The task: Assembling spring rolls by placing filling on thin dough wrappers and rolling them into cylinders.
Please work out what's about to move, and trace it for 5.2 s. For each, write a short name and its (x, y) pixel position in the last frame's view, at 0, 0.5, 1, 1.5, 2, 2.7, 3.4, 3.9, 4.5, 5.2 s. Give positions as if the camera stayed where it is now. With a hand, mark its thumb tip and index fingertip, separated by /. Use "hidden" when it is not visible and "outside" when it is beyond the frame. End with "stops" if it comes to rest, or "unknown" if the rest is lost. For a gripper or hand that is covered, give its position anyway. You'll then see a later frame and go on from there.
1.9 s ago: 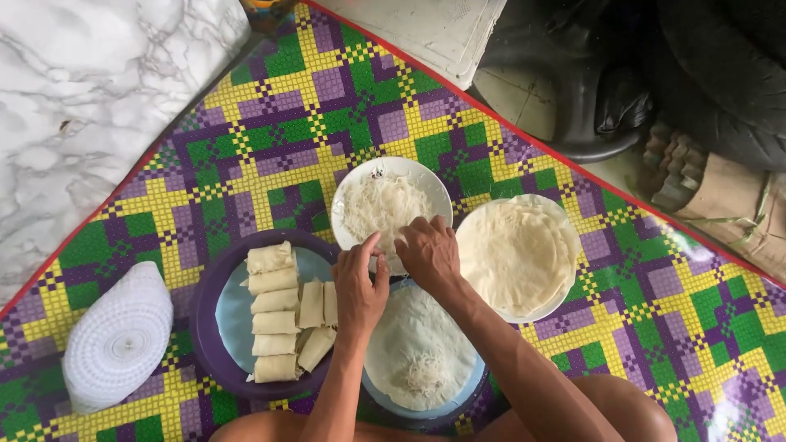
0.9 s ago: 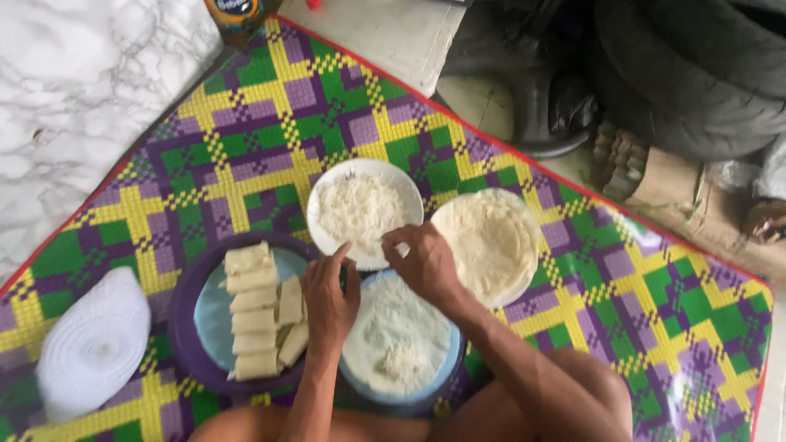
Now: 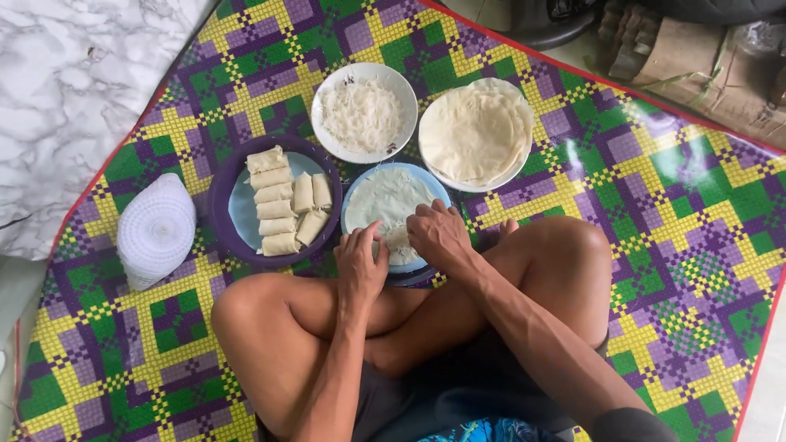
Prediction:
left hand: (384, 241)/(383, 223) (399, 256)/(386, 229) (404, 256)/(397, 238) (384, 245)/(384, 233) (387, 242)/(386, 232) (391, 242)/(389, 230) (384, 240)/(384, 227) (382, 241)/(380, 226) (377, 240)/(374, 222) (353, 233)/(338, 219)
right hand: (416, 232)/(413, 230) (408, 243)/(404, 232) (395, 232)/(397, 223) (416, 227)/(394, 222) (410, 224)/(395, 217) (417, 226)/(410, 224) (416, 228)/(412, 221) (407, 231)/(402, 231) (425, 224)/(415, 226) (434, 209)/(428, 197)

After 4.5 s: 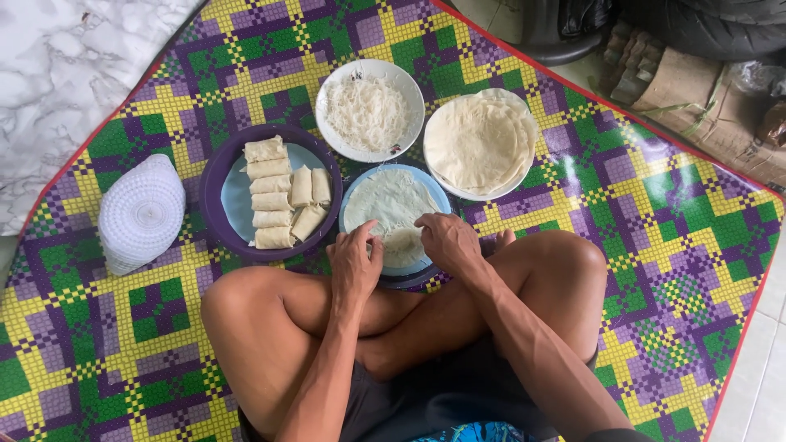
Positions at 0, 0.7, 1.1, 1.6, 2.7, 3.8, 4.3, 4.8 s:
portion of white noodle filling: (400, 242) (393, 241) (393, 241) (413, 241) (404, 236) (404, 236) (416, 255) (414, 257)
left hand: (379, 241)/(377, 223) (355, 232)/(340, 216) (363, 235)/(347, 215) (400, 242)/(394, 218) (365, 152)/(364, 140) (383, 223)/(384, 208) (398, 245)/(397, 230) (396, 261)/(397, 244)
right hand: (430, 228)/(418, 230) (439, 214)/(433, 201) (407, 231)/(403, 223) (427, 238)/(408, 218) (385, 159)/(387, 158) (421, 216)/(417, 220) (426, 237)/(420, 237) (429, 228)/(417, 227)

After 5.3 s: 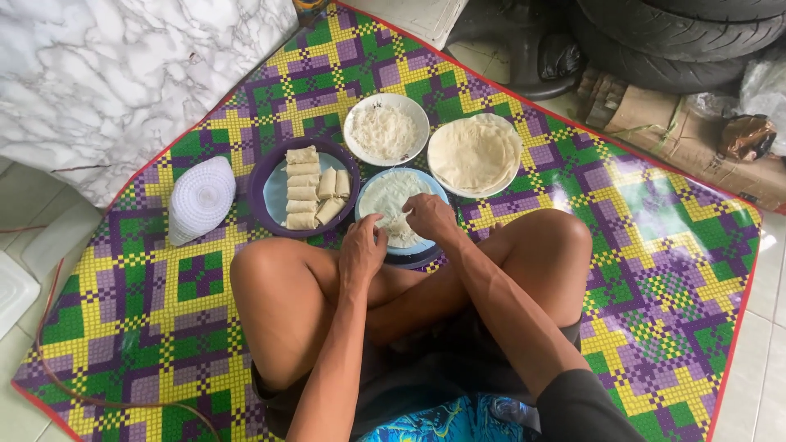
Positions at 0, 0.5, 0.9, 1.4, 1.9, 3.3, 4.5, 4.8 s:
thin spring roll wrapper: (394, 207) (394, 207) (394, 207) (394, 207) (389, 193) (376, 185) stops
left hand: (381, 229)/(381, 217) (380, 220)/(373, 207) (379, 211)/(374, 201) (360, 208)/(372, 187) (359, 200)/(347, 188) (366, 207)/(359, 198) (361, 199)/(359, 200) (364, 201)/(362, 199)
right hand: (413, 214)/(404, 209) (408, 216)/(400, 207) (401, 208)/(401, 199) (434, 190)/(432, 185) (428, 200)/(434, 200) (386, 194)/(382, 187) (381, 210)/(383, 212) (377, 209)/(376, 211)

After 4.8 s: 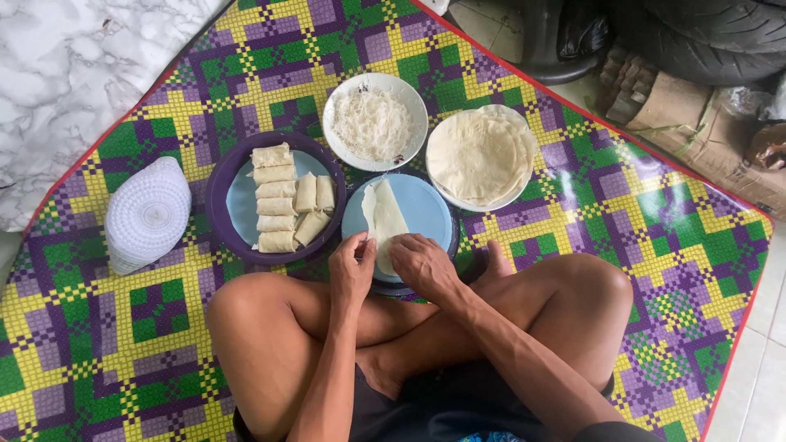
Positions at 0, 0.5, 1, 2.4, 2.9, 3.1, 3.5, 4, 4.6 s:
left hand: (373, 242)/(368, 235) (380, 242)/(377, 235) (396, 241)/(397, 233) (399, 249)/(394, 234) (391, 257)/(397, 241) (396, 257)/(396, 254) (384, 284)/(397, 258) (395, 268)/(391, 251) (385, 271)/(394, 256)
right hand: (391, 254)/(388, 253) (401, 253)/(399, 254) (412, 254)/(402, 256) (407, 264)/(402, 259) (422, 274)/(412, 266) (430, 271)/(409, 261) (431, 271)/(411, 262) (412, 262)/(415, 268) (425, 268)/(410, 262)

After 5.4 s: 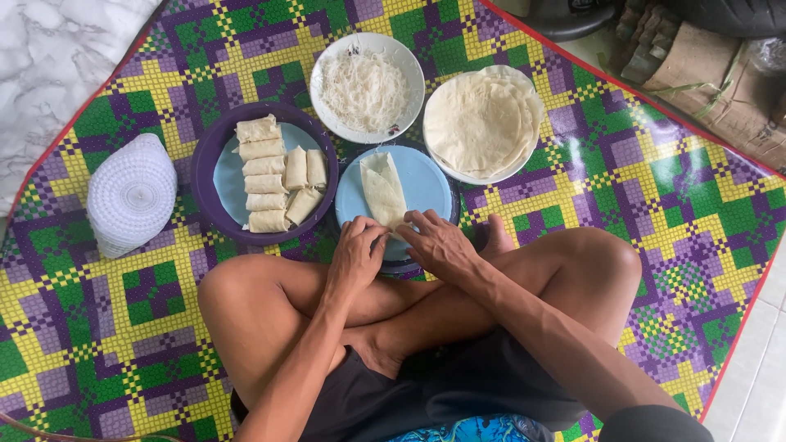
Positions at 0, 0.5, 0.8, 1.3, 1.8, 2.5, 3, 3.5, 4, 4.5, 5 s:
left hand: (388, 237)/(390, 236) (380, 222)/(377, 229) (391, 228)/(383, 227) (393, 227)/(387, 230) (392, 227)/(388, 233) (387, 218)/(388, 212) (386, 216)/(383, 208) (384, 211)/(374, 204) (391, 226)/(382, 214) (399, 228)/(392, 221) (390, 211)/(383, 215)
right hand: (413, 249)/(401, 232) (397, 213)/(392, 216) (397, 216)/(395, 200) (390, 204)/(395, 200) (394, 204)/(394, 195) (409, 221)/(402, 222) (399, 206)/(395, 207) (394, 199)/(394, 197) (396, 190)/(396, 191) (383, 194)/(388, 184) (403, 179)/(397, 177)

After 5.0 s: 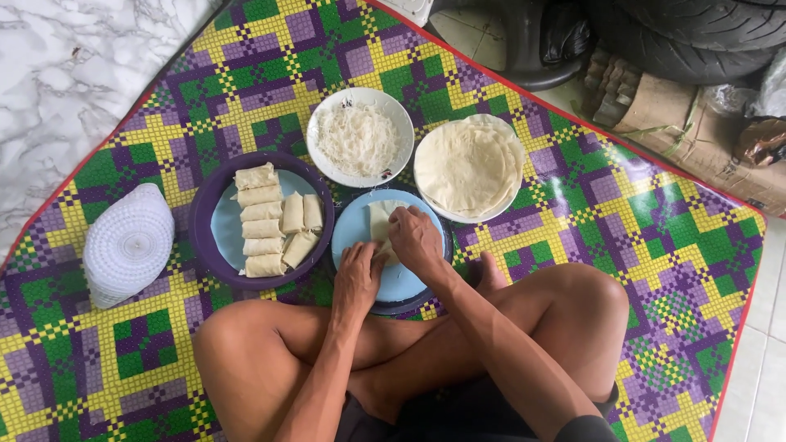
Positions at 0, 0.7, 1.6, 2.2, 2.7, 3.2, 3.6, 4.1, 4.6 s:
thin spring roll wrapper: (386, 233) (385, 244) (387, 250) (390, 247) (387, 243) (390, 245) (392, 248) (376, 245) (311, 203)
left hand: (388, 254)/(382, 258) (390, 278)/(381, 262) (382, 253)/(378, 253) (386, 255)/(376, 245) (375, 241)/(363, 237) (380, 247)/(368, 243) (384, 250)/(375, 252) (366, 245)/(359, 243) (292, 199)/(293, 188)
right hand: (400, 222)/(394, 220) (404, 254)/(398, 248) (399, 248)/(396, 243) (408, 249)/(406, 237) (403, 238)/(411, 224) (403, 239)/(409, 236) (406, 246)/(412, 224) (386, 244)/(390, 222) (327, 199)/(332, 194)

